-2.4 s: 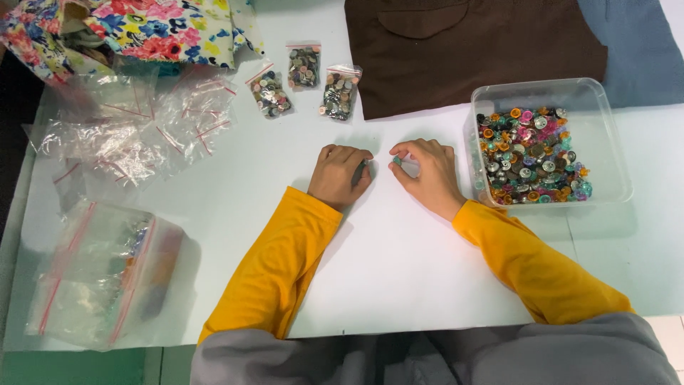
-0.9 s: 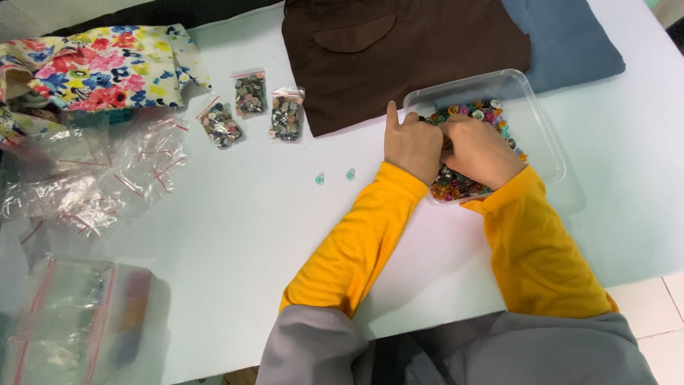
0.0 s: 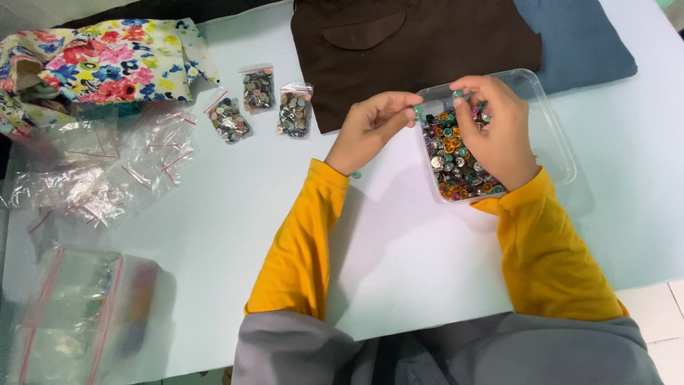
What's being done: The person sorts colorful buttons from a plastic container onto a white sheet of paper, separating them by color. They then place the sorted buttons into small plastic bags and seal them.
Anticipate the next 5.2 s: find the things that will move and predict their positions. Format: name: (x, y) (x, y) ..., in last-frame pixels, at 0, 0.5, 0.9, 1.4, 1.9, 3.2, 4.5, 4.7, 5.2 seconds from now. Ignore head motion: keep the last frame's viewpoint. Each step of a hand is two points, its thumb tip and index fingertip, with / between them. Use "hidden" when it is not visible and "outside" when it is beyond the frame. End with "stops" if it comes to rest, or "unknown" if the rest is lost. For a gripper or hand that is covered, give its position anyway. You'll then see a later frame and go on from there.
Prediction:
translucent teal button: (356, 174) (356, 174) (356, 174) (356, 174) (356, 174) (356, 174) (365, 159) stops
translucent teal button: (457, 95) (388, 161) (344, 202) (329, 176) (342, 168) hidden (306, 174) stops
translucent teal button: (419, 110) (323, 157) (312, 168) (300, 179) (304, 180) hidden (274, 183) stops
translucent teal button: hidden hidden hidden hidden (288, 183) (245, 188) (244, 188) stops
left hand: (414, 113)/(422, 98) (323, 161)/(326, 150) (285, 182)/(290, 173) (299, 188)/(302, 174) (294, 190)/(296, 178) (254, 194)/(256, 180) (250, 196)/(252, 180) (252, 197)/(253, 179) (304, 180)/(300, 172)
right hand: (462, 99)/(452, 86) (340, 229)/(338, 232) (340, 207)/(335, 201) (322, 180)/(317, 174) (336, 172)/(330, 167) (293, 187)/(288, 187) (371, 163)/(366, 155) (370, 164)/(364, 152) (333, 172)/(334, 163)

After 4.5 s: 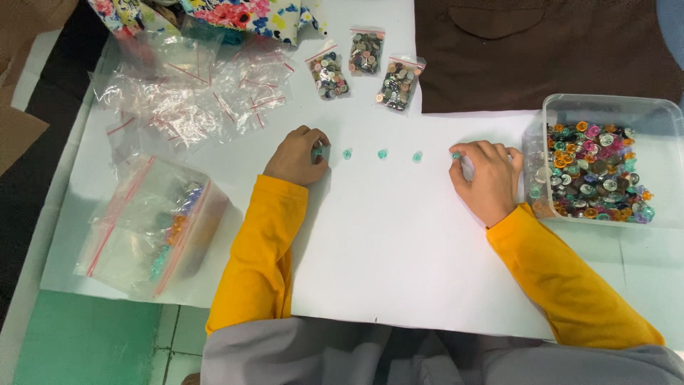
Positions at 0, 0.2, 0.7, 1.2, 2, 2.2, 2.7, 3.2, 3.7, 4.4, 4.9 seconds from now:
left hand: (320, 161)/(325, 145) (322, 163)/(326, 145) (381, 161)/(379, 151) (363, 164)/(361, 139) (333, 164)/(332, 145) (345, 161)/(342, 147) (344, 158)/(340, 141) (380, 160)/(375, 148) (335, 139)/(320, 115) (531, 183)/(542, 161) (537, 185)/(551, 154)
right hand: (455, 162)/(453, 152) (455, 162)/(454, 148) (416, 160)/(419, 151) (443, 157)/(445, 138) (435, 162)/(440, 145) (418, 161)/(425, 145) (423, 158)/(425, 150) (423, 158)/(426, 147) (430, 156)/(437, 136) (623, 175)/(611, 150) (579, 216)/(600, 155)

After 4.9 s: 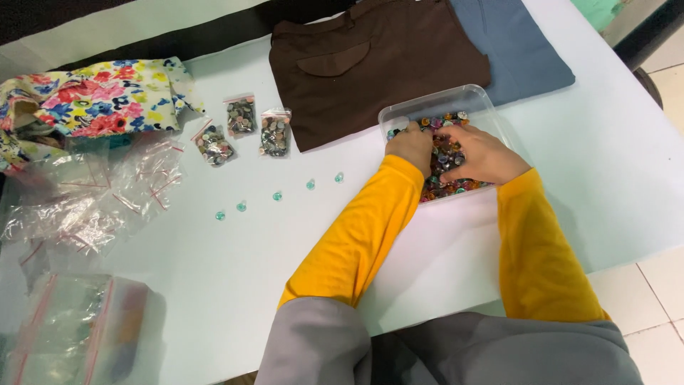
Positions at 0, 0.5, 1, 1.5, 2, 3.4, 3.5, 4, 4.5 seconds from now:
translucent teal button: hidden hidden hidden hidden hidden (431, 114) (430, 114) (370, 192) (323, 222)
translucent teal button: hidden hidden hidden (437, 158) (458, 138) hidden hidden hidden hidden
left hand: (420, 167)/(422, 139) (428, 138)/(433, 120) (432, 146)/(437, 118) (430, 159)/(432, 151) (446, 171)/(446, 162) (434, 119)/(441, 109) (430, 118)/(440, 105) (374, 198)/(373, 191) (326, 228)/(325, 219)
right hand: (437, 184)/(438, 131) (454, 141)/(444, 124) (444, 169)/(442, 150) (440, 162)/(440, 153) (468, 146)/(454, 135) (451, 150)/(442, 145) (451, 150)/(441, 148) (475, 135)/(466, 133) (354, 247)/(347, 242)

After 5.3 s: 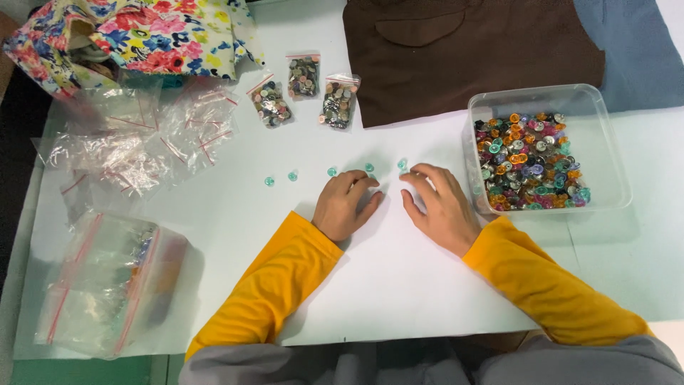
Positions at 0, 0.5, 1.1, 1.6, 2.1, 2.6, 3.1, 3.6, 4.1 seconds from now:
translucent teal button: hidden hidden hidden hidden (507, 97) (328, 187) (317, 186) (306, 185) (297, 184)
translucent teal button: hidden hidden hidden hidden (534, 100) (455, 132) (390, 158) (334, 181) (337, 185)
left hand: (377, 193)/(375, 183) (469, 153)/(481, 145) (479, 140)/(486, 141) (481, 137)/(490, 132) (506, 106)/(507, 92) (330, 188)/(335, 183) (310, 191)/(307, 184) (297, 188)/(296, 183) (301, 189)/(296, 181)
right hand: (403, 189)/(402, 178) (525, 133)/(498, 125) (508, 152)/(509, 149) (508, 159)/(503, 146) (545, 108)/(524, 97) (415, 233)/(404, 230) (345, 201)/(340, 199) (336, 182)/(333, 177) (333, 187)/(335, 180)

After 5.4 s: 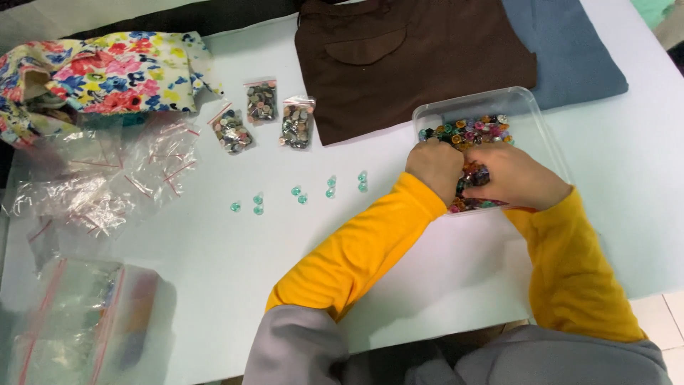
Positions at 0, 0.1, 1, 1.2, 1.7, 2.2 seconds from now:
left hand: (445, 188)/(446, 171) (442, 171)/(442, 174) (455, 159)/(446, 160) (457, 163)/(451, 150) (463, 153)/(470, 136) (375, 169)/(381, 150)
right hand: (463, 195)/(463, 172) (452, 189)/(456, 162) (469, 156)/(468, 149) (470, 149)/(469, 146) (467, 140)/(480, 166) (453, 187)/(452, 179)

